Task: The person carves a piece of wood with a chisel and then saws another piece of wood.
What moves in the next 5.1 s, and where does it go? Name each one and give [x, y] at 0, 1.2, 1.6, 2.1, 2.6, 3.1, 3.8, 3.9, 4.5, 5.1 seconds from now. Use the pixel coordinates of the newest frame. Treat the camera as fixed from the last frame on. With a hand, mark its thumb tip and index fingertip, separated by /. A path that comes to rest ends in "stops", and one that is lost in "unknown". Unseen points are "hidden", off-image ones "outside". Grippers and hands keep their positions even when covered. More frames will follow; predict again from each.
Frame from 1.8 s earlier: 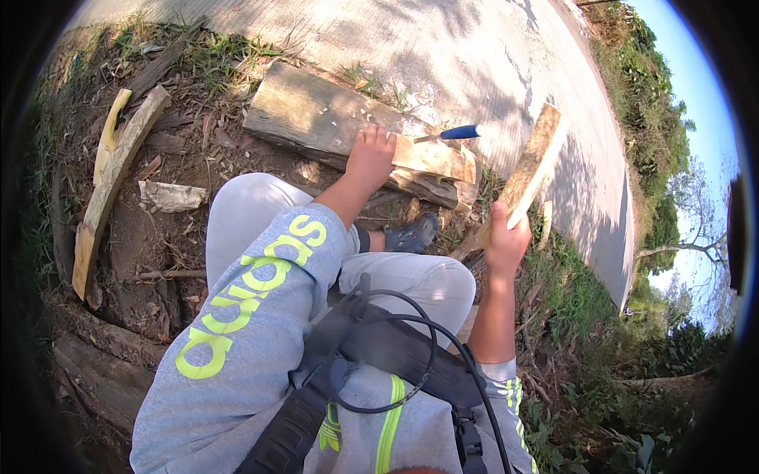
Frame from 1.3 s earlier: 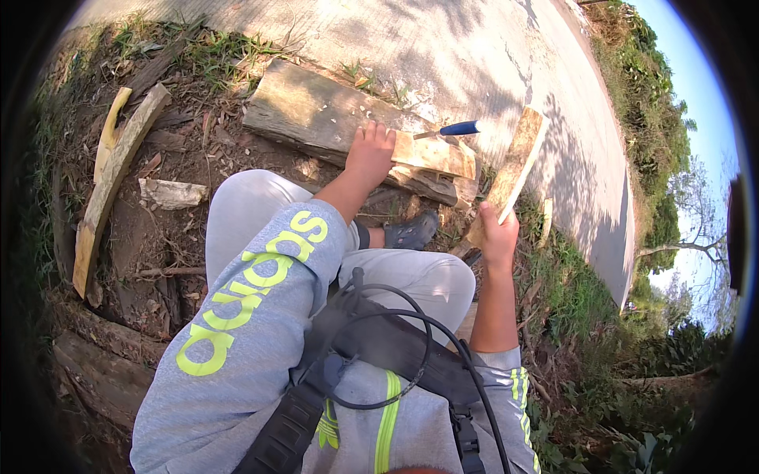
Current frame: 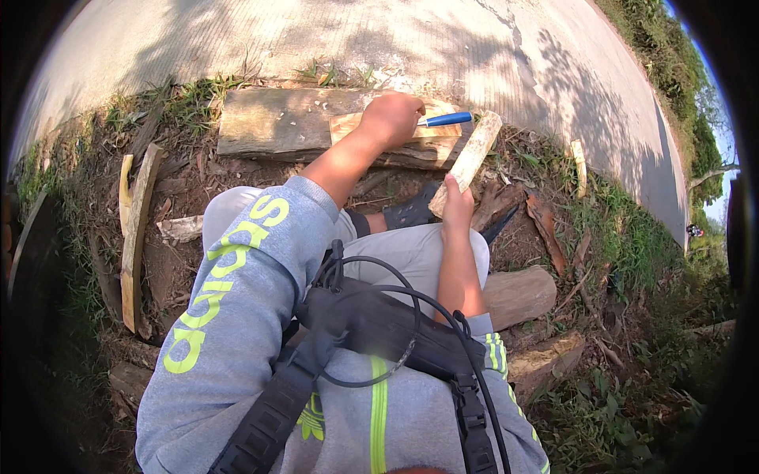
blue-handled chisel: [432, 121] [402, 40] [318, 60] [345, 85] [363, 96] [364, 95] [366, 89] [365, 88] [366, 88] [374, 86]
pale wooden stick mallet: [466, 164] [448, 143] [447, 144] [449, 146] [446, 146] [446, 148] [440, 145] [437, 143] [425, 146] [425, 146]
left hand: [416, 118]/[418, 114] [384, 54]/[385, 56] [331, 59]/[336, 62] [351, 92]/[344, 86] [363, 105]/[363, 95] [357, 105]/[369, 99] [360, 92]/[366, 88] [360, 92]/[366, 88] [361, 94]/[366, 89] [369, 90]/[372, 89]
right hand: [448, 175]/[446, 174] [430, 161]/[428, 163] [429, 160]/[427, 163] [432, 162]/[431, 162] [431, 160]/[429, 162] [431, 160]/[427, 161] [424, 163]/[424, 166] [421, 164]/[422, 168] [416, 171]/[421, 174] [415, 171]/[421, 175]

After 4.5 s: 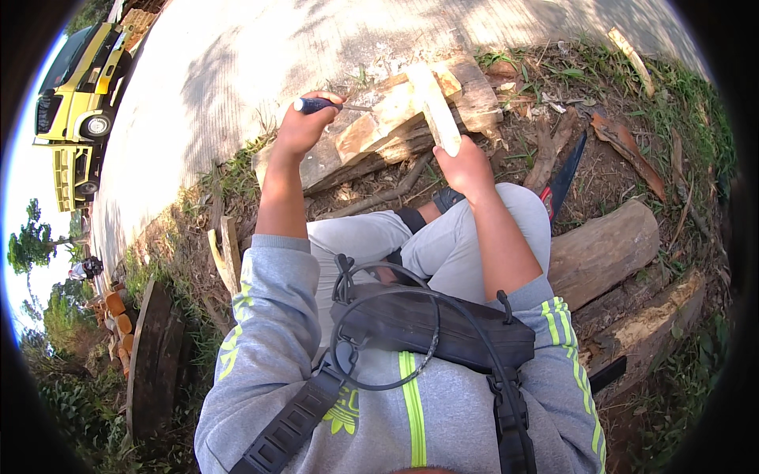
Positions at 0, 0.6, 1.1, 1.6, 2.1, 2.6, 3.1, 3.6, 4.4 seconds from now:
blue-handled chisel: [330, 105] [336, 99] [357, 92] [370, 90] [431, 119] [320, 158] [360, 116] [328, 98] [310, 150]
pale wooden stick mallet: [438, 118] [438, 118] [430, 97] [394, 102] [459, 123] [440, 124] [430, 125] [520, 181] [612, 265]
left hand: [335, 110]/[339, 102] [340, 103]/[346, 99] [372, 91]/[371, 91] [383, 94]/[378, 97] [418, 126]/[411, 123] [327, 153]/[330, 145] [366, 121]/[361, 116] [335, 100]/[329, 99] [317, 150]/[309, 148]
right hand: [438, 149]/[451, 148] [439, 149]/[452, 148] [433, 139]/[448, 132] [418, 148]/[437, 134] [452, 145]/[458, 153] [439, 151]/[450, 154] [432, 157]/[446, 156] unknown

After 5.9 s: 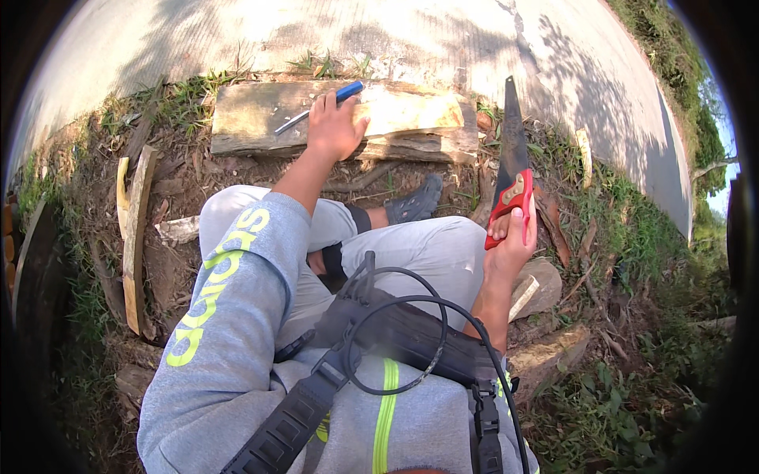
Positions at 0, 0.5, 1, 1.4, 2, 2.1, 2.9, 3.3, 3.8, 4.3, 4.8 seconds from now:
red-handled hand saw: [514, 172] [401, 145] [393, 129] [392, 132] [396, 166] [402, 186] [402, 183] [401, 169] [401, 173] [399, 151] [388, 109]
right hand: [516, 209]/[527, 190] [413, 197]/[424, 171] [399, 177]/[414, 154] [396, 182]/[407, 158] [403, 224]/[408, 216] [409, 235]/[413, 228] [408, 232]/[412, 224] [409, 221]/[414, 214] [419, 232]/[426, 226] [408, 201]/[410, 195] [383, 152]/[387, 144]

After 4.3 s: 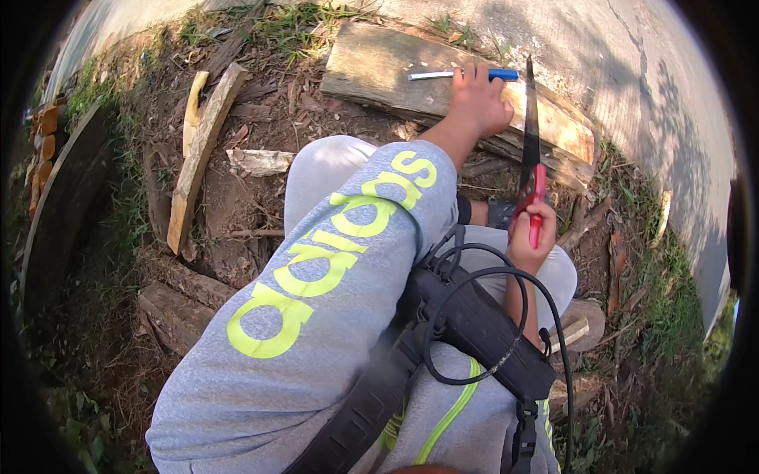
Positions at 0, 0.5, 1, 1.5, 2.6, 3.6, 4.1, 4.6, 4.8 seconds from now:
red-handled hand saw: [531, 160] [533, 112] [535, 108] [537, 127] [531, 175] [530, 115] [531, 120] [524, 172] [533, 121]
left hand: [506, 102]/[493, 84] [492, 94]/[483, 75] [474, 79]/[469, 61] [471, 81]/[467, 63] [497, 96]/[485, 81] [498, 97]/[485, 81] [497, 97]/[484, 84] [495, 98]/[483, 80] [498, 97]/[487, 79]
right hand: [521, 212]/[526, 208] [515, 154]/[521, 148] [512, 131]/[518, 128] [502, 152]/[512, 153] [511, 240]/[519, 229] [522, 160]/[527, 156] [517, 171]/[522, 167] [507, 233]/[511, 228] [521, 165]/[524, 159]

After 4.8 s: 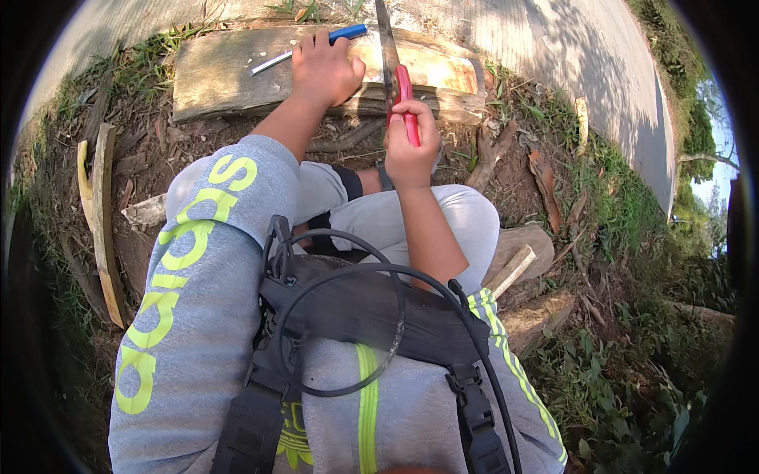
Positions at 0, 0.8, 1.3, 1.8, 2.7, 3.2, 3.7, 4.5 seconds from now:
red-handled hand saw: [395, 69] [401, 95] [405, 94] [395, 73] [391, 91] [388, 77] [391, 62] [415, 132]
left hand: [356, 59]/[342, 44] [355, 59]/[339, 47] [353, 60]/[341, 44] [356, 60]/[341, 46] [352, 60]/[337, 46] [367, 78]/[363, 49] [362, 90]/[357, 52] [368, 76]/[370, 39]
right hand: [394, 119]/[395, 111] [409, 148]/[408, 135] [418, 145]/[418, 133] [397, 115]/[396, 107] [388, 144]/[388, 134] [388, 132]/[386, 122] [385, 113]/[382, 104] [416, 190]/[413, 185]

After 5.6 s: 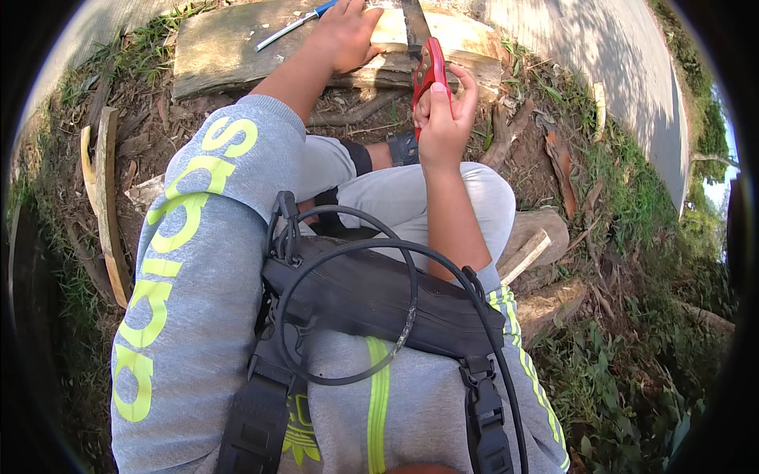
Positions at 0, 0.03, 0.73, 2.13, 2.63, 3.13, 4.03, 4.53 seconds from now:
red-handled hand saw: [423, 47] [421, 43] [411, 39] [417, 46] [423, 83] [433, 132] [432, 108] [418, 43]
right hand: [435, 85]/[447, 68] [430, 85]/[443, 66] [416, 92]/[435, 61] [420, 106]/[437, 72] [424, 134]/[438, 97] [434, 175]/[445, 133] [445, 156]/[447, 112] [436, 105]/[438, 67]

